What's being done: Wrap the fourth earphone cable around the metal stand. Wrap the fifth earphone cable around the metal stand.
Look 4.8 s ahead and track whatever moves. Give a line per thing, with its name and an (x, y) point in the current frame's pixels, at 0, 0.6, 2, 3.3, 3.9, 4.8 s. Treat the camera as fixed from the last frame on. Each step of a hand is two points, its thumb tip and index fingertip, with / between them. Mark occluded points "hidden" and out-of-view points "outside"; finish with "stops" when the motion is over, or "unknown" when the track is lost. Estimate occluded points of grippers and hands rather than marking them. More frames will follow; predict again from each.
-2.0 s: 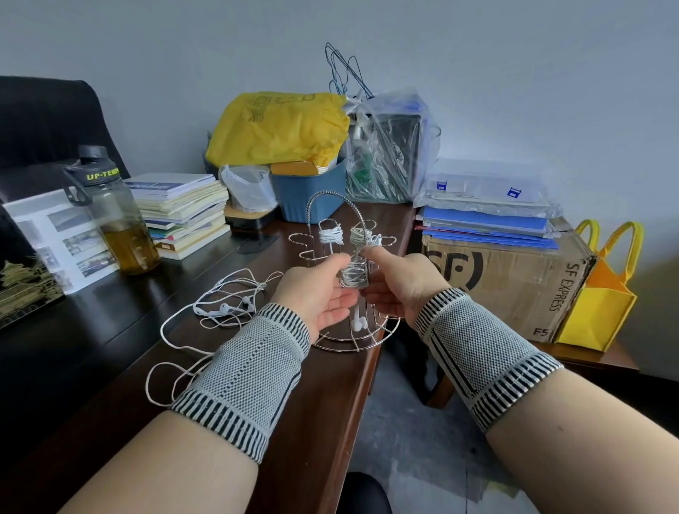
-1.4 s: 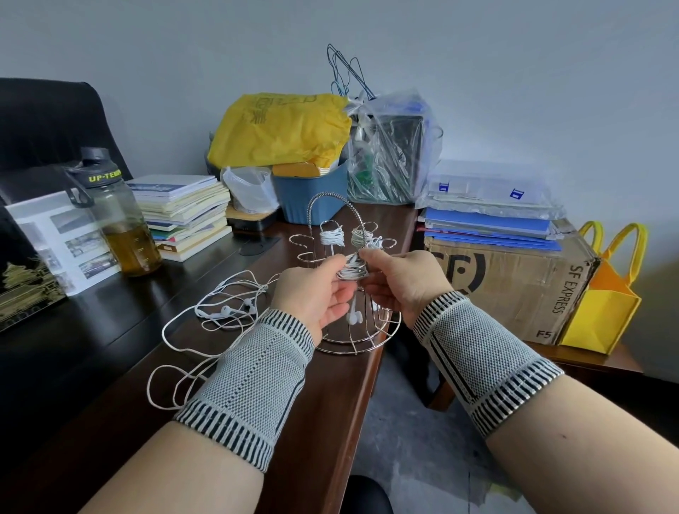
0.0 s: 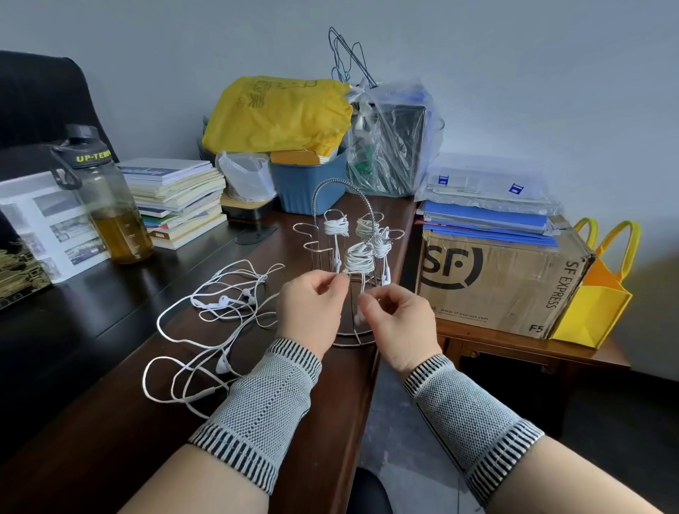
metal wire stand: (348, 265) (348, 265) (351, 256) (346, 249) (350, 246) (349, 242)
white wired earphones: (361, 262) (361, 259) (378, 247) (377, 238) (380, 236) (381, 232)
white wired earphones: (197, 350) (197, 350) (197, 350) (197, 350) (197, 350) (211, 369)
left hand: (342, 271)/(349, 281) (355, 260)/(359, 236) (308, 310)/(319, 299) (305, 308)/(323, 302) (310, 309)/(330, 299) (245, 329)/(236, 333)
right hand: (361, 296)/(359, 305) (381, 258)/(370, 240) (323, 314)/(332, 314) (328, 314)/(340, 321) (321, 311)/(326, 319) (273, 314)/(267, 312)

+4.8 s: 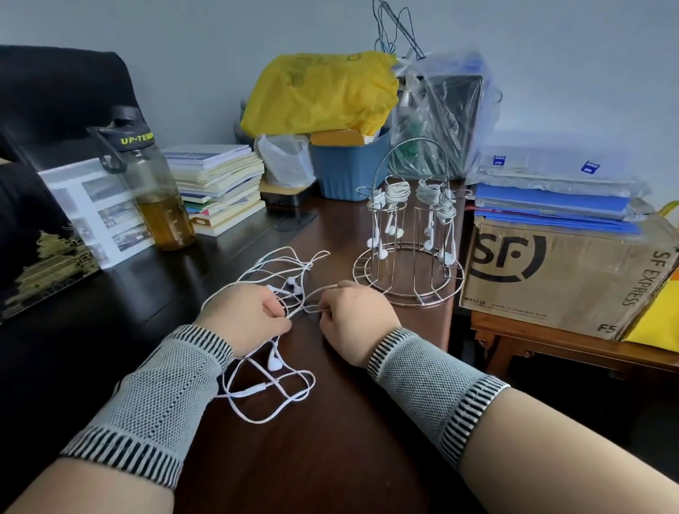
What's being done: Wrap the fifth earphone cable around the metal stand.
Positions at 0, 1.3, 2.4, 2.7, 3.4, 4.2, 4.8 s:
white wired earphones: (292, 288) (315, 306) (290, 303) (290, 304) (304, 306) (330, 269) (359, 236)
white wired earphones: (265, 366) (270, 366) (270, 367) (270, 366) (269, 367) (278, 359) (276, 379)
left hand: (293, 320)/(284, 325) (288, 298)/(285, 310) (255, 284)/(265, 297) (253, 283)/(262, 296) (273, 286)/(293, 301) (259, 286)/(267, 301) (327, 244)/(328, 253)
right hand: (323, 304)/(316, 302) (365, 258)/(361, 290) (289, 299)/(284, 294) (298, 297)/(300, 300) (314, 312)/(309, 305) (393, 237)/(392, 243) (410, 170)/(408, 175)

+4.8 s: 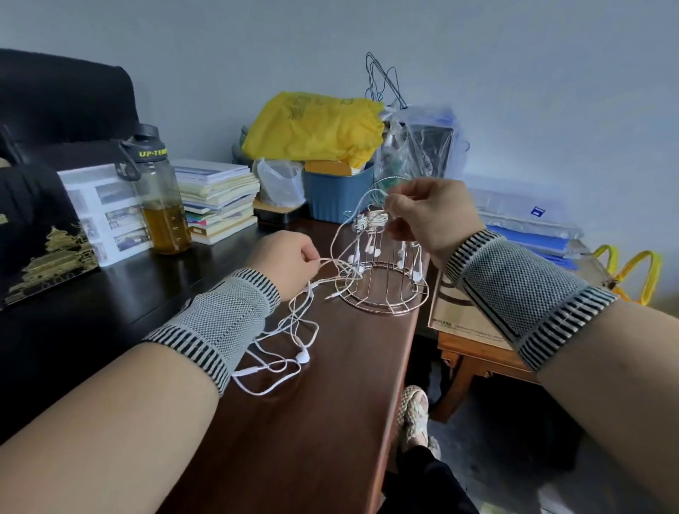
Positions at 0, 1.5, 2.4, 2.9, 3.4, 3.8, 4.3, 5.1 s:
white wired earphones: (345, 249) (351, 217) (351, 251) (368, 284) (355, 273) (341, 281) (337, 289) (338, 281)
left hand: (318, 255)/(318, 262) (328, 201)/(333, 217) (347, 232)/(356, 245) (369, 259)/(370, 278) (301, 254)/(302, 270) (269, 257)/(272, 270) (326, 290)/(326, 302) (225, 262)/(230, 265)
right hand: (388, 201)/(386, 205) (409, 198)/(403, 195) (389, 232)/(386, 247) (371, 247)/(365, 266) (403, 274)/(388, 283) (394, 273)/(382, 293) (346, 292)/(348, 260) (409, 284)/(391, 287)

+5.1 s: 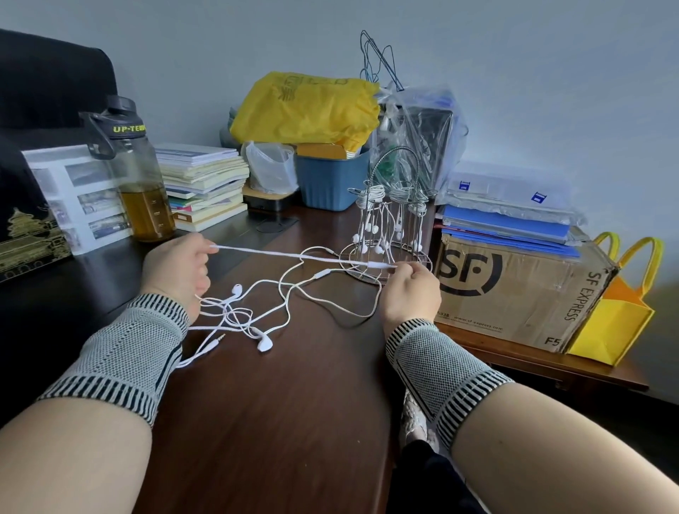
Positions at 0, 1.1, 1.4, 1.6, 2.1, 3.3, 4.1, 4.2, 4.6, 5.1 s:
white wired earphones: (334, 265) (337, 263) (335, 264) (333, 294) (325, 291) (351, 273) (339, 271) (341, 272) (358, 274) (407, 303)
white wired earphones: (230, 321) (230, 321) (230, 321) (230, 321) (230, 321) (230, 321) (230, 321) (230, 321) (230, 321) (264, 308)
left hand: (210, 246)/(215, 248) (233, 237)/(241, 264) (197, 243)/(218, 259) (220, 238)/(239, 265) (307, 242)/(293, 268) (242, 250)/(246, 260) (311, 260)/(313, 267) (291, 251)/(296, 255) (289, 250)/(293, 254) (270, 279)/(264, 294)
right hand: (412, 268)/(392, 272) (416, 253)/(388, 270) (423, 259)/(392, 276) (401, 265)/(402, 254) (328, 268)/(315, 280) (420, 269)/(404, 282) (339, 257)/(336, 282) (366, 249)/(358, 279) (426, 258)/(403, 264) (498, 250)/(458, 258)

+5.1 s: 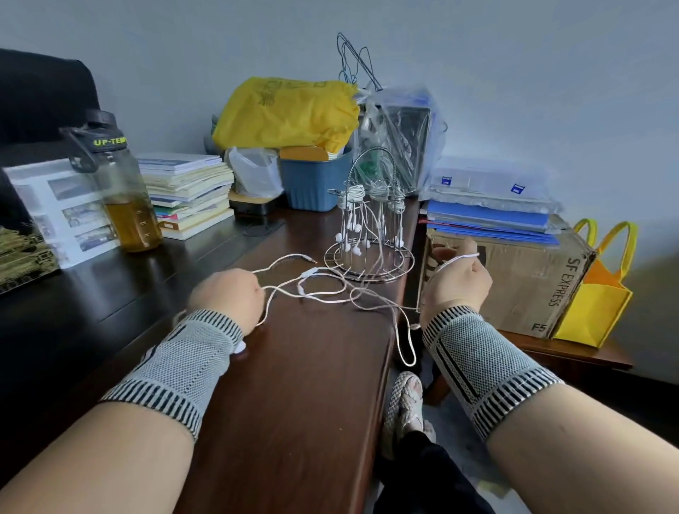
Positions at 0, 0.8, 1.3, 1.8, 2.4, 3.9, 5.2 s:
white wired earphones: (387, 297) (360, 296) (386, 284) (393, 289) (422, 331) (418, 277) (382, 255)
white wired earphones: (249, 309) (205, 311) (183, 309) stops
left hand: (256, 282)/(250, 296) (301, 303)/(291, 275) (268, 285)/(264, 267) (316, 284)/(296, 287) (325, 247)/(352, 255) (350, 221)/(347, 207) (371, 219)/(370, 219)
right hand: (469, 242)/(432, 252) (365, 290)/(373, 289) (419, 248)/(410, 252) (475, 206)/(428, 246) (499, 224)/(467, 246) (413, 231)/(401, 246) (380, 250)/(373, 264)

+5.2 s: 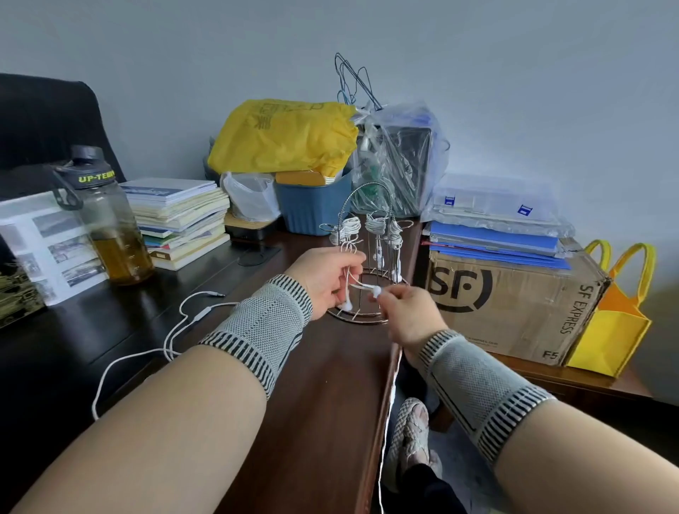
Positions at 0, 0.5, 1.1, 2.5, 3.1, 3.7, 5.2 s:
metal wire stand: (367, 254) (367, 254) (367, 254) (359, 293) (361, 291) (360, 292) (368, 290)
white wired earphones: (377, 299) (380, 268) (381, 271) (365, 322) (372, 320) (373, 307) (375, 309)
left hand: (364, 260)/(363, 261) (349, 258)/(343, 253) (354, 260)/(353, 261) (346, 288)/(348, 287) (351, 285)/(354, 295) (356, 288)/(355, 284) (362, 290)/(361, 280)
right hand: (374, 292)/(367, 308) (388, 253)/(390, 264) (389, 268)/(384, 277) (370, 324)/(371, 341) (372, 327)/(375, 347) (378, 293)/(381, 318) (376, 290)/(377, 305)

